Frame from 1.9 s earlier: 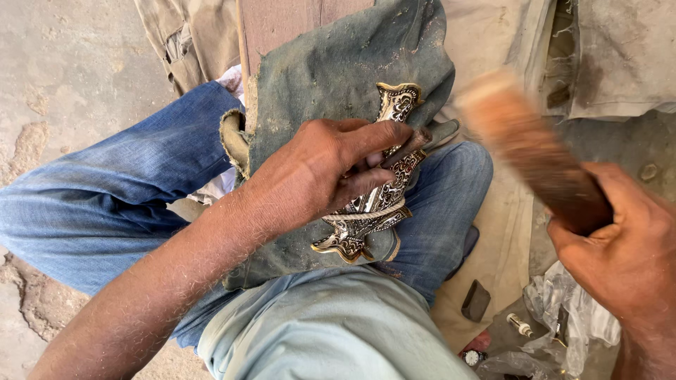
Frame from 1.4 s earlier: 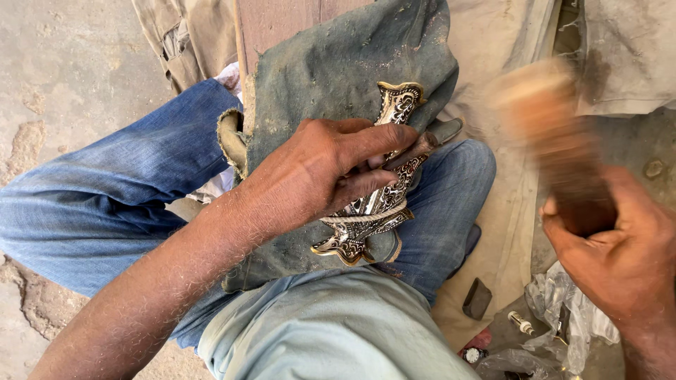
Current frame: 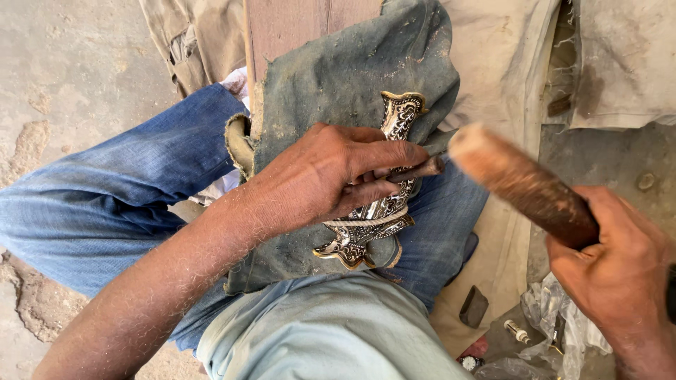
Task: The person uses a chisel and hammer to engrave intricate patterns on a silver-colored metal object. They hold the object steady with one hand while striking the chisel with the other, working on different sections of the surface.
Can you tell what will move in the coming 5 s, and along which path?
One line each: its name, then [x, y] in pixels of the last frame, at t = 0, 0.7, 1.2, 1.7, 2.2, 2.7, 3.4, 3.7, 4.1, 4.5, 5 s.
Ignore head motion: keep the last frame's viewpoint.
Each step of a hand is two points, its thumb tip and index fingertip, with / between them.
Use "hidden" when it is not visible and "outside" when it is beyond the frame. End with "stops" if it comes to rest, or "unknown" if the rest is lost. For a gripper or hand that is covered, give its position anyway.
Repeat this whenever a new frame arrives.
wooden mallet stick: [525, 187] [577, 195] [518, 205] [527, 200] [536, 193] [539, 199] [581, 187] [659, 242] [559, 221] [621, 233] [662, 265]
small metal chisel: [416, 172] [416, 183] [414, 183] [418, 182] [416, 181] [419, 180] [414, 185] [415, 184] [408, 198] [412, 197] [413, 191]
left hand: [396, 196]/[423, 156] [391, 200]/[427, 169] [392, 204]/[426, 164] [397, 205]/[435, 164] [396, 203]/[430, 163] [393, 201]/[426, 160] [391, 210]/[427, 166] [398, 208]/[427, 166] [392, 216]/[439, 187] [389, 217]/[433, 183] [390, 211]/[430, 180]
right hand: [562, 231]/[566, 204] [523, 242]/[539, 226] [538, 248]/[546, 221] [544, 251]/[550, 221] [552, 249]/[566, 210] [559, 242]/[567, 210] [568, 237]/[598, 209] [547, 244]/[578, 236] [512, 298]/[534, 270] [516, 284]/[538, 273] [536, 272]/[563, 262]

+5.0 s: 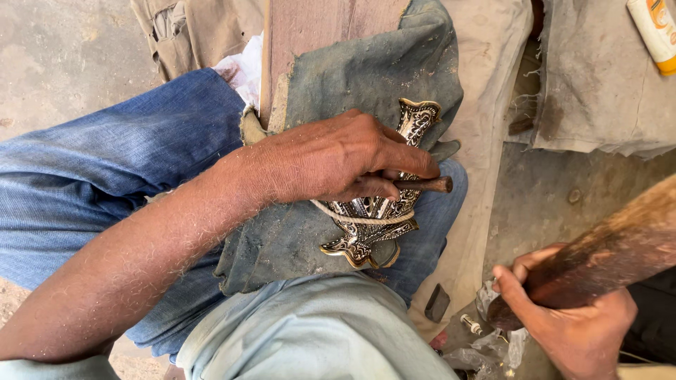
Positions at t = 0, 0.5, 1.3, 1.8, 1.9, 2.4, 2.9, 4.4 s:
wooden mallet stick: [602, 255] [599, 268] [607, 257] [573, 207] [529, 207] [614, 232] [574, 147] [587, 185]
small metal chisel: [423, 185] [424, 180] [421, 175] [417, 175] [414, 177] [410, 141] [362, 121] [433, 148]
left hand: [399, 202]/[439, 175] [405, 200]/[442, 169] [396, 198]/[434, 165] [397, 196]/[430, 167] [395, 196]/[435, 161] [396, 173]/[418, 127] [373, 154]/[353, 132] [417, 169]/[443, 133]
right hand: [506, 263]/[527, 255] [522, 253]/[542, 244] [520, 257]/[545, 241] [525, 267]/[541, 245] [516, 267]/[542, 242] [507, 269]/[518, 265] [493, 220]/[520, 191] [525, 196]/[540, 179]

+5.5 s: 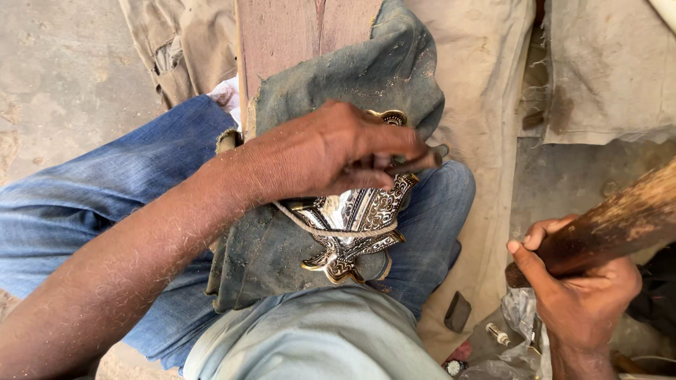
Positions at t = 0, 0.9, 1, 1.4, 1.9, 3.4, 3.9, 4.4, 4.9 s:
wooden mallet stick: [607, 230] [605, 214] [523, 215] [527, 222] [531, 231] [566, 241] [551, 246] [514, 243] [601, 259]
small metal chisel: [416, 165] [418, 174] [417, 175] [417, 182] [417, 188] [417, 190] [418, 192] [420, 196] [423, 181]
left hand: [401, 192]/[432, 161] [391, 196]/[430, 162] [391, 196]/[426, 166] [386, 202]/[429, 174] [388, 206]/[431, 184] [389, 205]/[441, 188] [395, 206]/[446, 188] [392, 206]/[441, 191] [398, 195]/[449, 171]
right hand: [518, 247]/[542, 237] [514, 245]/[529, 226] [516, 246]/[531, 223] [522, 243]/[537, 232] [529, 258]/[545, 241] [528, 256]/[547, 250] [530, 259]/[548, 251] [525, 263]/[541, 256] [510, 261]/[528, 256]

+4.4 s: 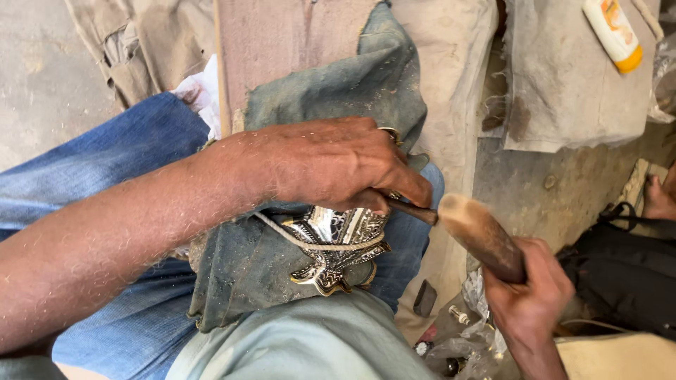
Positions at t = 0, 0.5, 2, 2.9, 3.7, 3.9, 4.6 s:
wooden mallet stick: [483, 237] [555, 249] [569, 187] outside [421, 42] [423, 58] [426, 27]
small metal chisel: [411, 210] [413, 195] [334, 104] [324, 97] [328, 92] [333, 93] [335, 95]
left hand: [384, 221]/[431, 205] [388, 210]/[437, 185] [347, 145]/[326, 123] [343, 135]/[326, 104] [343, 132]/[329, 89] [344, 134]/[329, 84] [346, 138]/[332, 90]
right hand: [492, 255]/[506, 249] [479, 253]/[495, 249] [495, 200]/[519, 180] [503, 64]/[488, 21] [489, 75]/[467, 33] [488, 82]/[471, 35] [487, 87]/[474, 25]

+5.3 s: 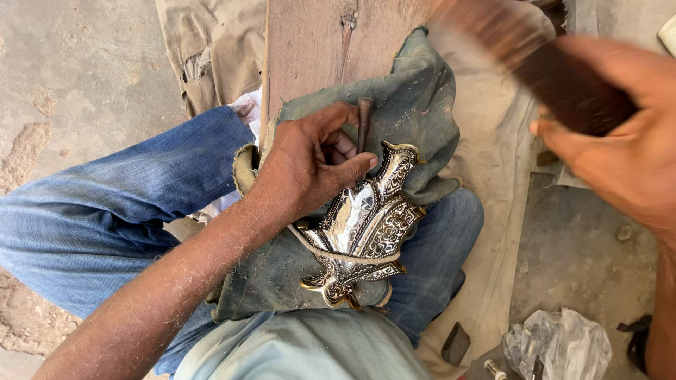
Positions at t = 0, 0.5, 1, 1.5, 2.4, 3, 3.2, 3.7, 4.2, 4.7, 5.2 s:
wooden mallet stick: [533, 58] [615, 74] [619, 99] [544, 59] [497, 67] [436, 86] [441, 98] [439, 96] [591, 72] [479, 108] [571, 108]
small metal chisel: [363, 126] [360, 128] [349, 128] [348, 125] [357, 126] [358, 129] [361, 129] [357, 128] [362, 126] [358, 127] [328, 181]
left hand: [374, 163]/[360, 135] [371, 165]/[350, 148] [363, 161]/[344, 141] [361, 157]/[353, 121] [364, 160]/[356, 128] [365, 160]/[358, 134] [366, 160]/[358, 132] [364, 162]/[354, 137] [368, 163]/[347, 148] [365, 165]/[344, 149] [346, 207]/[333, 179]
right hand: [539, 110]/[547, 64] [551, 77]/[558, 76] [558, 121]/[588, 61] [548, 120]/[537, 41] [508, 133]/[493, 69] [509, 130]/[483, 72] [512, 128]/[487, 84] [513, 140]/[486, 77] [516, 109]/[521, 55] [551, 159]/[534, 98] [514, 187]/[537, 136]

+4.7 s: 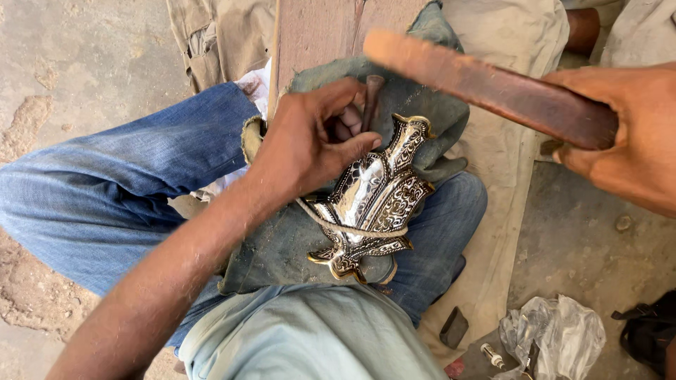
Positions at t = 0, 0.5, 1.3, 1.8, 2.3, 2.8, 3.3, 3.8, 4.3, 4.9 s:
wooden mallet stick: [491, 90] [589, 88] [442, 123] [431, 139] [439, 131] [439, 109] [469, 104] [637, 92] [463, 92] [659, 13]
small metal chisel: [371, 103] [337, 159] [356, 159] [357, 166] [360, 166] [364, 169] [365, 174] [343, 155] [342, 157] [320, 152]
left hand: [376, 143]/[355, 126] [355, 185]/[342, 156] [362, 189]/[353, 158] [364, 195]/[358, 158] [365, 196]/[365, 156] [364, 196]/[366, 161] [363, 202]/[370, 159] [356, 190]/[338, 166] [357, 189]/[341, 149] [345, 175]/[318, 168]
right hand: [560, 143]/[548, 80] [525, 169]/[552, 116] [526, 173]/[481, 101] [511, 172]/[486, 112] [506, 174]/[481, 106] [500, 182]/[493, 109] [484, 177]/[472, 110] [545, 142]/[569, 125] [558, 103]/[533, 71] [596, 72]/[602, 46]

